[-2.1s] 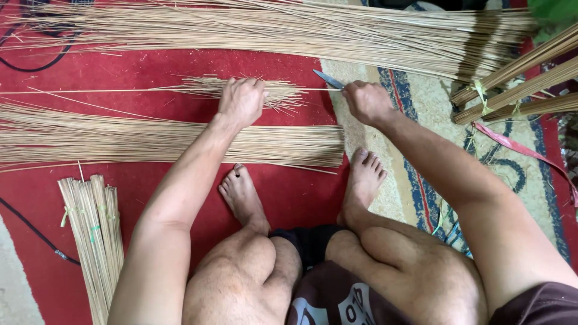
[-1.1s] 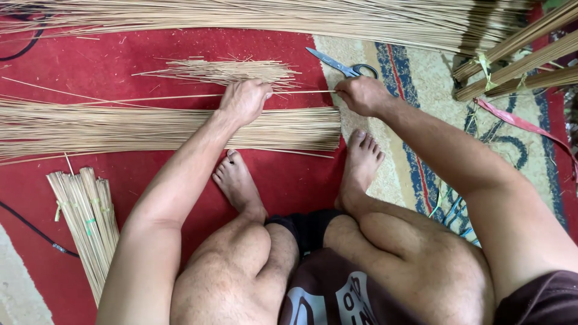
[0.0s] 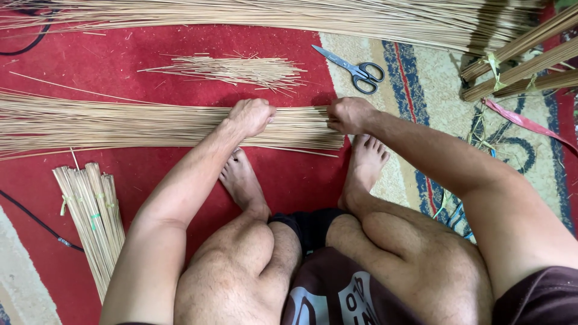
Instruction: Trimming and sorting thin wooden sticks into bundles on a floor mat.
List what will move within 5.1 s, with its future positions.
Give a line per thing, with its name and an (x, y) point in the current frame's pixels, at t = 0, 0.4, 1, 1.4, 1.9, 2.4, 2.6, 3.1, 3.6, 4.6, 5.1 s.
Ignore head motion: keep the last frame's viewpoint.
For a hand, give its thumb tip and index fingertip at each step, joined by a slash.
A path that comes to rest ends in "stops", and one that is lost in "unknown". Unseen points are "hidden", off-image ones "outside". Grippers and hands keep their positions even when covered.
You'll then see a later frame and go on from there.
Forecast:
small bunch of thin wooden sticks: hidden (178, 111) (178, 103) (188, 105) (194, 147) (192, 150) (193, 149) (178, 115) (173, 79) (180, 71) (194, 77)
left hand: (269, 120)/(268, 121) (269, 119)/(267, 121) (265, 104)/(268, 101) (275, 88)/(277, 81) (287, 98)/(291, 105) (287, 99)/(292, 111) (289, 98)/(294, 110) (284, 104)/(289, 107) (280, 100)/(281, 102) (297, 106)/(298, 111) (281, 101)/(282, 105)
right hand: (333, 128)/(335, 121) (333, 128)/(335, 124) (336, 95)/(334, 87) (349, 59)/(352, 55) (354, 53)/(363, 38) (354, 57)/(362, 41) (356, 59)/(362, 47) (330, 84)/(326, 71) (325, 107)/(330, 114) (312, 117)/(315, 121) (329, 115)/(332, 123)

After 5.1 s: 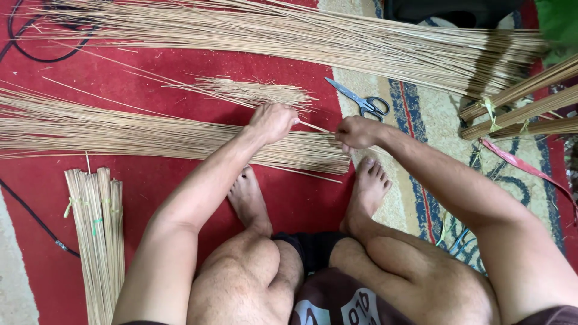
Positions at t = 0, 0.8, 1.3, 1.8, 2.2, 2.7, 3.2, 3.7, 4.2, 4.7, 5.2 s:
black-handled scissors: (360, 101) (360, 101) (360, 101) (360, 101) (360, 101) (360, 101) (360, 101) (360, 101) (354, 99) (359, 100) (326, 111)
small bunch of thin wooden sticks: (212, 93) (313, 131) (335, 144) (339, 154) (340, 150) (334, 150) (325, 146) (323, 142) (317, 142) (305, 148) (305, 153)
left hand: (292, 121)/(292, 125) (304, 125)/(303, 127) (292, 120)/(290, 124) (307, 122)/(306, 115) (290, 95)/(292, 93) (279, 82)/(286, 77) (272, 80)/(281, 75) (274, 83)/(282, 76) (272, 84)/(280, 77) (273, 94)/(278, 88) (271, 100)/(275, 96)
right hand: (338, 138)/(340, 146) (323, 139)/(324, 146) (333, 145)/(333, 151) (322, 135)/(318, 139) (323, 126)/(318, 128) (318, 132)/(314, 134) (317, 138)/(312, 141) (316, 135)/(311, 138) (346, 112)/(349, 110) (368, 121)/(375, 112) (325, 121)/(338, 122)

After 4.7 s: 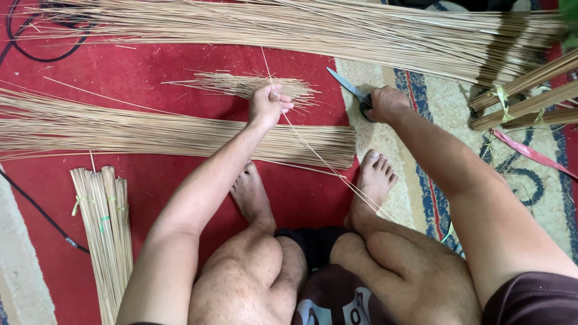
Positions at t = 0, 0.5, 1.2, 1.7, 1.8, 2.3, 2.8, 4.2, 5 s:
black-handled scissors: (359, 95) (325, 107) (311, 108) (309, 107) (309, 106) (308, 106) (322, 108) (312, 103) (314, 100)
small bunch of thin wooden sticks: (306, 144) (306, 150) (304, 149) (304, 149) (304, 149) (305, 150) (310, 154) (312, 161) (324, 166)
left hand: (272, 91)/(278, 84) (270, 97)/(275, 93) (271, 96)/(276, 94) (275, 98)/(276, 94) (276, 99)/(277, 95) (277, 104)/(276, 100) (278, 102)/(285, 98) (282, 108)/(292, 110) (282, 107)/(291, 108)
right hand: (370, 115)/(377, 106) (325, 117)/(338, 118) (320, 119)/(325, 125) (319, 120)/(324, 126) (317, 119)/(323, 125) (305, 117)/(324, 125) (332, 116)/(339, 123) (315, 111)/(333, 108) (318, 111)/(338, 107)

